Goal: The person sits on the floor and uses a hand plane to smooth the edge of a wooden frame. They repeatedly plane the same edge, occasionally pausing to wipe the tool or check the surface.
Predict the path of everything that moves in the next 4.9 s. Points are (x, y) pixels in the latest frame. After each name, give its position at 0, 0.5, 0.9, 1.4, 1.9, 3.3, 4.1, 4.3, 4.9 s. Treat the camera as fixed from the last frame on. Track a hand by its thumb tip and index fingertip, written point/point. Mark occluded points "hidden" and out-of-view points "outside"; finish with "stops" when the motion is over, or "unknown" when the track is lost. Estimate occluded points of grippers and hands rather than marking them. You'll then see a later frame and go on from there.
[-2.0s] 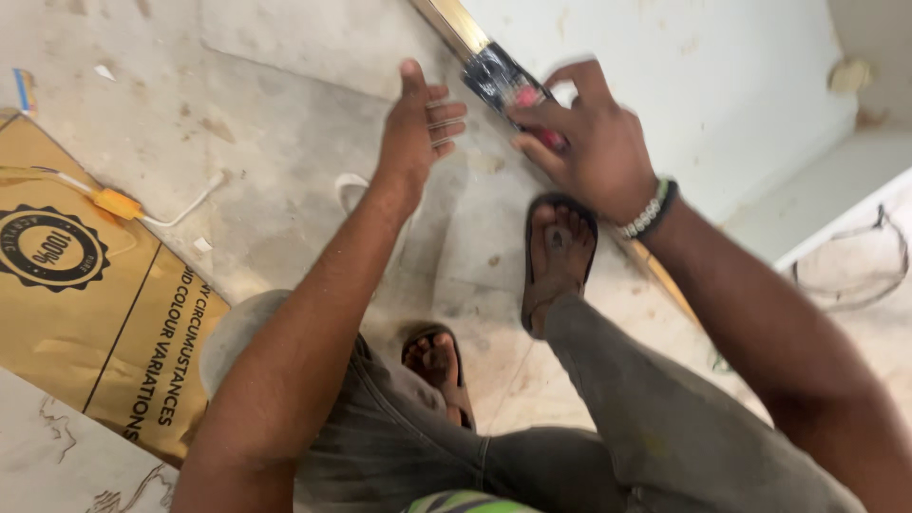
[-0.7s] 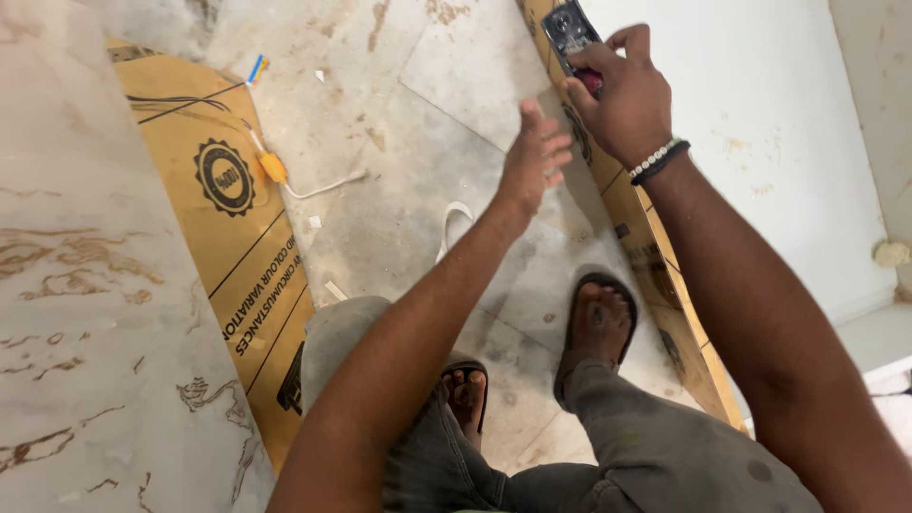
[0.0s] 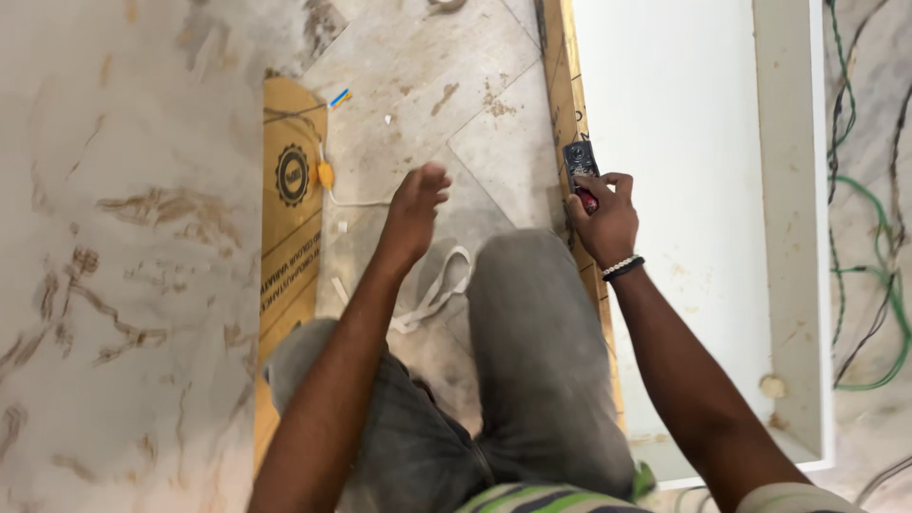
small black and red hand plane: (583, 174) (585, 173) (611, 281) (567, 66) (596, 234) (586, 102) (588, 47) (593, 161) (578, 73)
left hand: (431, 168)/(442, 170) (578, 208)/(535, 143) (543, 261)/(519, 211) (535, 229)/(508, 181) (495, 228)/(461, 178) (527, 277)/(496, 230) (529, 293)/(505, 227) (517, 351)/(496, 273) (535, 297)/(511, 236)
right hand: (571, 198)/(581, 181) (572, 202)/(583, 183) (599, 304)/(609, 286) (554, 87)/(563, 70) (585, 252)/(593, 235) (576, 123)/(586, 109) (585, 32)/(601, 19) (587, 188)/(597, 165) (568, 95)/(576, 80)

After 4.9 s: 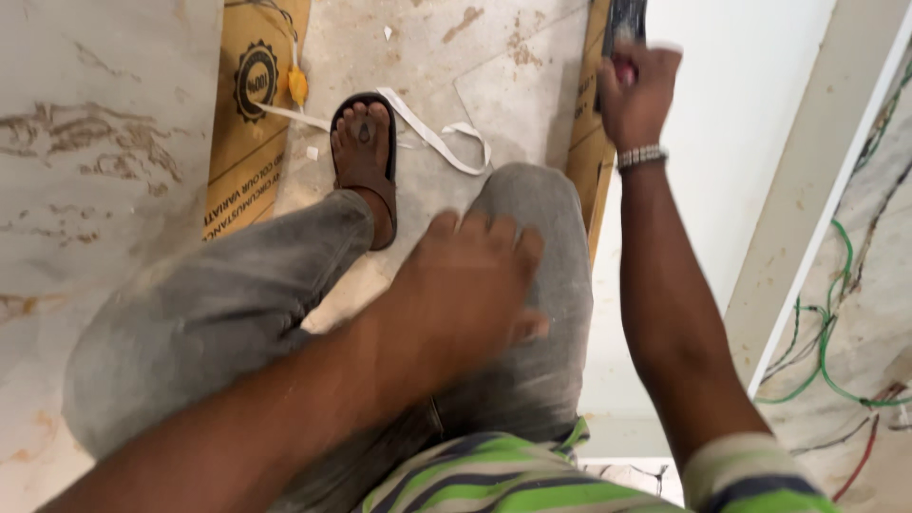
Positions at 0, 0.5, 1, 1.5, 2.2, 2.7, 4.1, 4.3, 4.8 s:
small black and red hand plane: (623, 46) (587, 277) (626, 49) (582, 309) (594, 203) (595, 193) (645, 5) (600, 189) outside
left hand: (530, 336)/(516, 255) (512, 322)/(500, 256) (515, 264)/(490, 200) (516, 304)/(499, 243) (508, 278)/(486, 220) (504, 279)/(492, 204) (506, 305)/(488, 241) (498, 323)/(486, 244) (503, 314)/(494, 226)
right hand: (603, 69)/(618, 53) (572, 303)/(582, 283) (612, 63)/(625, 42) (567, 328)/(578, 313) (576, 225)/(590, 210) (576, 210)/(591, 196) (625, 22)/(641, 9) (581, 207)/(594, 188) (621, 6)/outside

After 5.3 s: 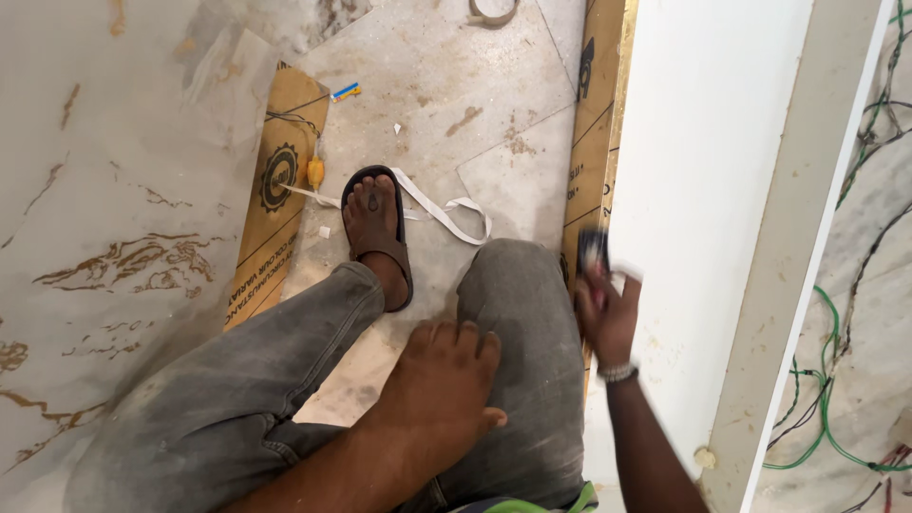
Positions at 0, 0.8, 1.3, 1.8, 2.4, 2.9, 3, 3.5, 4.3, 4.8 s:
small black and red hand plane: (593, 266) (615, 100) (600, 200) (607, 160) (613, 55) (603, 159) (607, 171) (672, 245) (677, 306) (652, 350)
left hand: (501, 426)/(487, 341) (504, 378)/(483, 310) (526, 433)/(519, 331) (509, 412)/(490, 334) (522, 427)/(509, 337) (517, 418)/(497, 346) (526, 406)/(506, 336) (505, 379)/(478, 315) (605, 312)/(589, 270) (614, 309)/(607, 271)
right hand: (578, 286)/(591, 267) (598, 115)/(612, 104) (582, 212)/(597, 197) (590, 177)/(604, 161) (597, 71)/(610, 61) (584, 173)/(601, 156) (591, 184)/(604, 170) (709, 254)/(664, 237) (669, 324)/(685, 310) (643, 369)/(655, 363)

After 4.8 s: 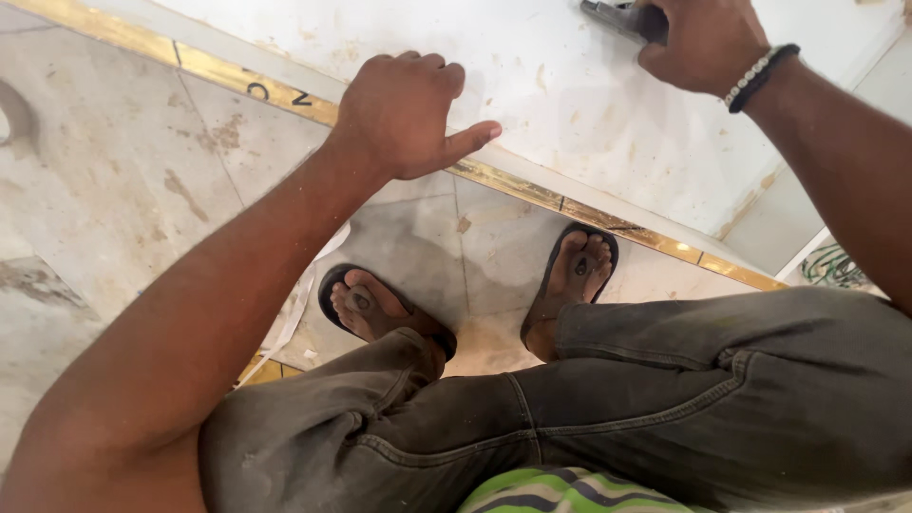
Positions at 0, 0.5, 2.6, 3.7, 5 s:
small black and red hand plane: (634, 20) (647, 40) hidden (559, 61) (556, 72)
left hand: (493, 129)/(441, 96) (490, 161)/(430, 133) (515, 119)/(493, 111) outside outside
right hand: (650, 54)/(656, 24) (609, 76)/(626, 47) (623, 39)/(647, 28) (552, 140)/(527, 69) (573, 120)/(517, 53)

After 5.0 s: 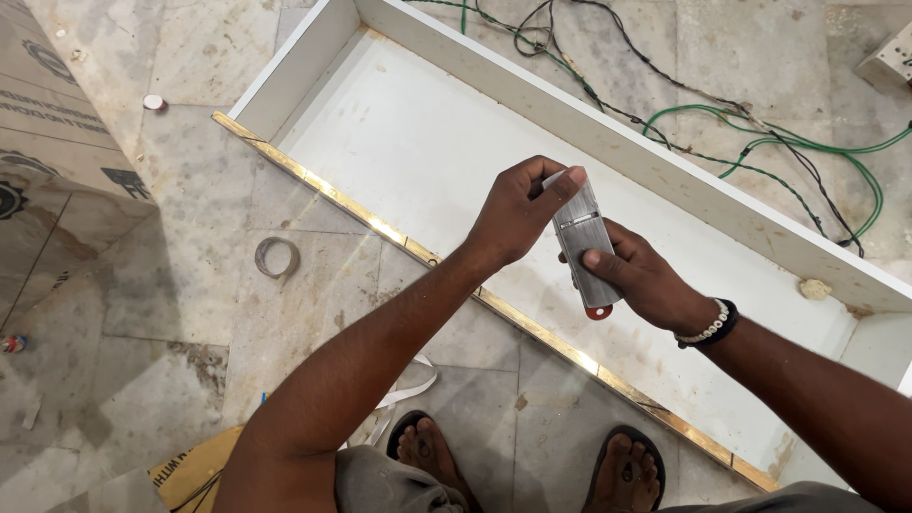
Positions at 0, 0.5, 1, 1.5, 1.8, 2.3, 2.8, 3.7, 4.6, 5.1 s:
small black and red hand plane: (583, 239) (577, 244) (582, 241) (581, 249) (580, 254) (582, 251) (590, 236) (598, 243) (593, 249) (595, 293)
left hand: (579, 174)/(575, 188) (585, 194)/(566, 190) (559, 163)/(568, 198) (584, 193)/(573, 195) (586, 206)/(575, 197) (594, 208)/(578, 199) (608, 247)/(585, 214) (617, 291)/(581, 224) (605, 265)/(578, 227) (498, 321)/(499, 288)
right hand: (590, 254)/(569, 244) (608, 263)/(561, 237) (584, 247)/(561, 243) (629, 260)/(560, 246) (616, 259)/(560, 246) (576, 274)/(565, 250) (616, 249)/(575, 235) (629, 225)/(582, 235) (593, 247)/(574, 243) (588, 292)/(596, 301)

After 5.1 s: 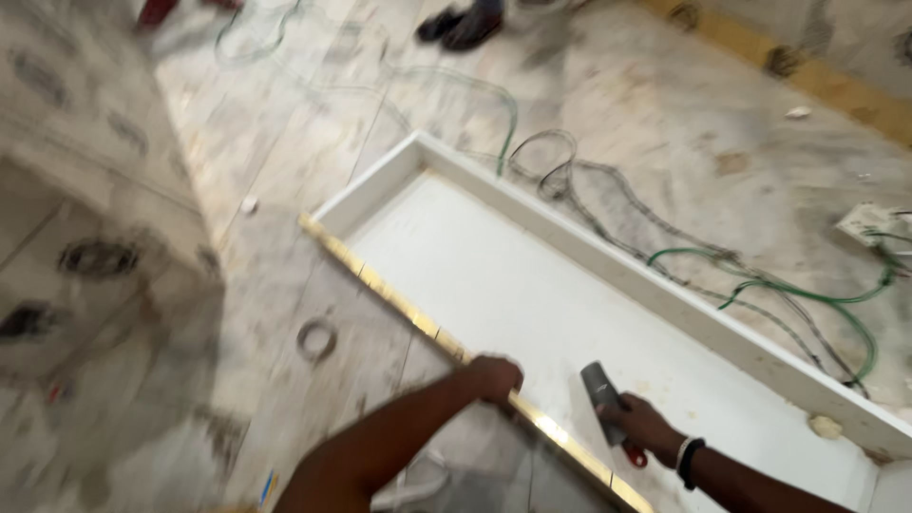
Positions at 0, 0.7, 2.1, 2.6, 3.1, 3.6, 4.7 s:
small black and red hand plane: (607, 408) (607, 424) (612, 425) (612, 422) (616, 426) (616, 419) (624, 425)
left hand: (512, 426)/(514, 394) (510, 404)/(494, 387) (498, 376)/(483, 357) (492, 380)/(476, 346) (481, 370)/(464, 334) (508, 356)/(499, 353) (523, 387)/(514, 380)
right hand: (600, 404)/(608, 417) (602, 422)/(610, 429) (608, 429)/(620, 435) (609, 428)/(624, 435) (610, 431)/(622, 431) (626, 442)/(631, 422) (644, 447)/(633, 417)

